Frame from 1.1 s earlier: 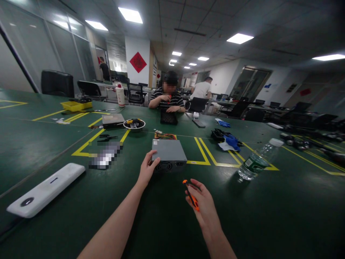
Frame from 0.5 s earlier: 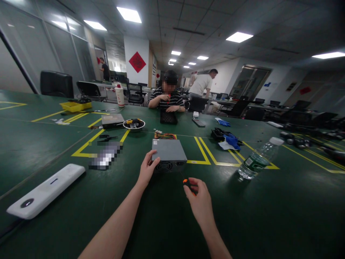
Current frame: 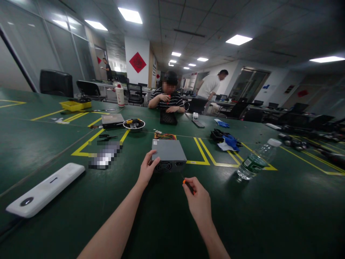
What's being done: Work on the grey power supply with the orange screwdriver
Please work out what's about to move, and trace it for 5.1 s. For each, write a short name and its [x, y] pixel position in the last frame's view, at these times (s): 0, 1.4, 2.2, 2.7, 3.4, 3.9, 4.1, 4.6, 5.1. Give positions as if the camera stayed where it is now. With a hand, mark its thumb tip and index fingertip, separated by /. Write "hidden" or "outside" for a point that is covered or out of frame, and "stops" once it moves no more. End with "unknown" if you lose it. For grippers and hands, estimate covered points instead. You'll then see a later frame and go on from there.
orange and black screwdriver: [186, 183] [189, 183] [192, 184] [200, 183] [194, 187] stops
left hand: [158, 159]/[156, 152] [159, 159]/[156, 152] [158, 159]/[156, 151] [150, 157]/[145, 149] [159, 156]/[151, 150] stops
right hand: [187, 185]/[184, 183] [191, 183]/[191, 178] [194, 188]/[192, 182] [203, 192]/[201, 181] [198, 190]/[195, 187] [199, 188]/[195, 184] [199, 188]/[196, 184] [199, 188]/[196, 184] [195, 187]/[192, 190]

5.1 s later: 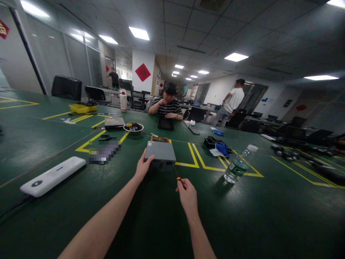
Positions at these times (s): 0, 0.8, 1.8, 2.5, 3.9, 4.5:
orange and black screwdriver: [179, 180] [177, 176] [177, 179] [178, 180] [177, 180] [171, 182]
right hand: [179, 181]/[177, 184] [182, 186]/[175, 178] [174, 182]/[178, 180] [178, 178]/[176, 182] [175, 180]/[177, 182] [171, 180]/[170, 185]

